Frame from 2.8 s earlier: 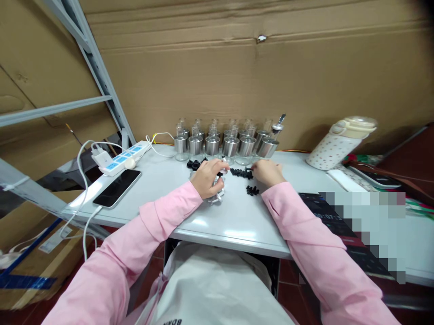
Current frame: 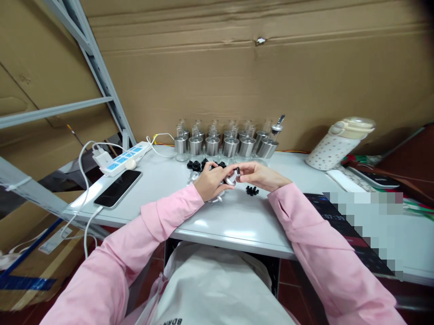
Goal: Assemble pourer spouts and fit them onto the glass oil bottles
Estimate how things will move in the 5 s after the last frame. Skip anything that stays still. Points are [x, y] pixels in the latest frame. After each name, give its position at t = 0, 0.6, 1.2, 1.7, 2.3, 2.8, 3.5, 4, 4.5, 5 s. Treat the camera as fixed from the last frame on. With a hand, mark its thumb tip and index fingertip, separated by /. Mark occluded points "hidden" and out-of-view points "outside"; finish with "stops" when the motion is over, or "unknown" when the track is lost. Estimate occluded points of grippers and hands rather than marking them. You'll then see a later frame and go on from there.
steel-sleeved glass oil bottle: [246, 148] [246, 148] [246, 148] [246, 145] [249, 154] [231, 197] [234, 196] stops
pourer spout with black stopper: [231, 178] [234, 171] [258, 163] [264, 152] [274, 136] [246, 184] [243, 158] [240, 165] [238, 172] [242, 170]
black spout flip lid: [237, 172] [241, 161] [259, 154] hidden hidden hidden [244, 147] [241, 157] [239, 165] [248, 157]
left hand: [236, 189]/[237, 167] [233, 182]/[228, 153] [230, 177]/[231, 162] [230, 181]/[233, 172] [232, 181]/[231, 162] [238, 215]/[239, 181] [238, 211]/[237, 182] [238, 211]/[239, 179] [238, 211]/[240, 181] [238, 212]/[237, 182]
right hand: [238, 181]/[228, 173] [235, 168]/[235, 165] [258, 146]/[260, 161] [244, 138]/[249, 127] [260, 135]/[272, 135] [236, 184]/[243, 180] [252, 137]/[243, 151] [244, 145]/[246, 158] [240, 150]/[242, 162] [228, 197]/[228, 179]

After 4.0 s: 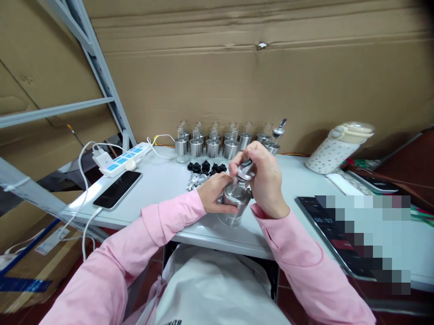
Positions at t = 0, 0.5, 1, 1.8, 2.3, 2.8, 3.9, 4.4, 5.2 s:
steel-sleeved glass oil bottle: [234, 200] [235, 201] [236, 200] [250, 148] stops
pourer spout with black stopper: [245, 172] [243, 178] [245, 174] [258, 125] [253, 129] stops
black spout flip lid: [248, 163] [245, 171] [251, 161] [261, 116] [256, 121] stops
left hand: [238, 214]/[240, 182] [239, 214]/[241, 184] [239, 216]/[238, 185] [238, 194]/[236, 174] [237, 195]/[237, 175] [228, 194]/[218, 178] [224, 174]/[229, 170] [230, 186]/[226, 176] [234, 194]/[224, 182]
right hand: [246, 148]/[248, 161] [242, 153]/[244, 165] [229, 200]/[230, 182] [249, 137]/[252, 136] [251, 140]/[258, 130] [248, 157]/[280, 139] [233, 180]/[231, 175] [232, 170]/[233, 173] [241, 182]/[243, 183]

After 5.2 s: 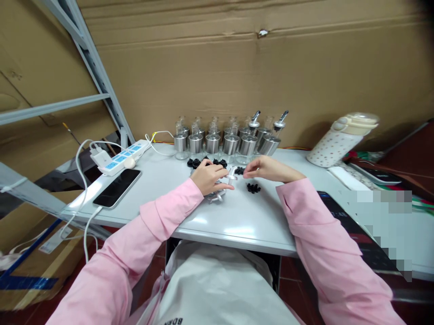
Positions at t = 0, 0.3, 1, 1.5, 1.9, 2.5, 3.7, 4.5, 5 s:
silver-white spout body: [231, 175] [230, 175] [231, 175] [231, 176] [230, 177] [233, 179] [242, 156] [238, 153] [233, 156]
left hand: [234, 190]/[224, 178] [234, 191]/[223, 177] [234, 191]/[223, 178] [234, 192]/[224, 179] [234, 191]/[225, 179] [236, 193]/[228, 178] [196, 151]/[200, 150] [198, 157]/[199, 158] [195, 158]/[197, 158]
right hand: [241, 177]/[244, 178] [246, 183]/[246, 184] [242, 168]/[245, 168] [239, 173]/[238, 167] [236, 171]/[240, 172] [240, 173]/[234, 171] [248, 144]/[242, 153] [245, 150]/[240, 151] [241, 154]/[237, 154]

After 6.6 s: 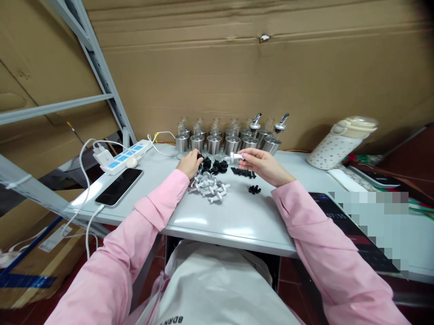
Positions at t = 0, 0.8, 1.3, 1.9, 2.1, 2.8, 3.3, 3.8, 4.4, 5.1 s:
silver-white spout body: [235, 157] [236, 156] [233, 160] [233, 165] [233, 166] [235, 174] [233, 174] [233, 175] [234, 176] [233, 179]
black ribbed stopper: [200, 157] [200, 158] [219, 161] [223, 164] [223, 165] [230, 177] [227, 176] stops
left hand: [201, 159]/[200, 155] [201, 157]/[201, 156] [219, 158]/[215, 160] [220, 164]/[217, 167] [221, 166]/[216, 168] [226, 185]/[234, 169] [225, 176]/[231, 169] [225, 179]/[230, 171] [226, 177]/[229, 171] [228, 180]/[227, 173]
right hand: [242, 155]/[238, 155] [243, 154]/[239, 154] [239, 166]/[236, 160] [239, 170]/[234, 164] [240, 171]/[235, 165] [241, 174]/[235, 170] [238, 176]/[233, 172] [238, 178]/[234, 174] [236, 179]/[234, 176] [235, 181]/[233, 178]

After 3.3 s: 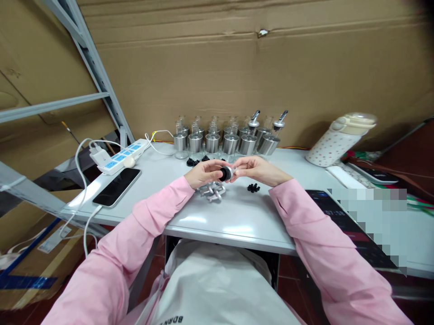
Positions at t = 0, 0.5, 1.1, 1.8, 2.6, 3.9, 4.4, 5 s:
silver-white spout body: [231, 172] [231, 173] [232, 174] [231, 177] [228, 177] [223, 169] [221, 173] [221, 174]
black ribbed stopper: [225, 174] [225, 175] [226, 174] [224, 176] [223, 174] [222, 164] [221, 168] [220, 169]
left hand: [223, 174]/[229, 168] [223, 178]/[229, 170] [224, 176]/[227, 170] [226, 179]/[225, 172] [226, 173]/[221, 171] [224, 169]/[219, 163] [224, 175]/[218, 167] [220, 176]/[216, 169]
right hand: [236, 175]/[232, 170] [236, 177]/[232, 173] [234, 178]/[232, 175] [233, 180]/[232, 176] [229, 179]/[227, 175] [225, 167]/[226, 162] [221, 175]/[227, 168] [222, 176]/[228, 171]

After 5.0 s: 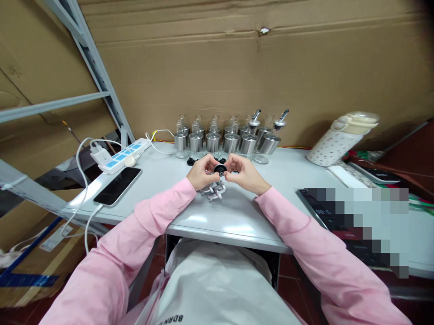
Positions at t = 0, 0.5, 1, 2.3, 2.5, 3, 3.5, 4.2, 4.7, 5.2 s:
silver-white spout body: [221, 173] [221, 159] [219, 159] [221, 158] [218, 162] [216, 165] [220, 168] stops
left hand: [220, 176]/[216, 169] [218, 169]/[219, 158] [223, 171]/[223, 157] [213, 170]/[224, 164] [220, 172]/[220, 166] [221, 170]/[220, 162] [223, 174]/[223, 168] [220, 171]/[220, 168] [221, 171]/[221, 167] [224, 180]/[223, 166]
right hand: [222, 176]/[228, 170] [223, 167]/[224, 161] [222, 168]/[221, 163] [235, 172]/[232, 171] [235, 172]/[232, 172] [232, 173]/[231, 171] [230, 172]/[231, 168] [224, 171]/[227, 170] [226, 168]/[231, 165] [227, 166]/[228, 164]

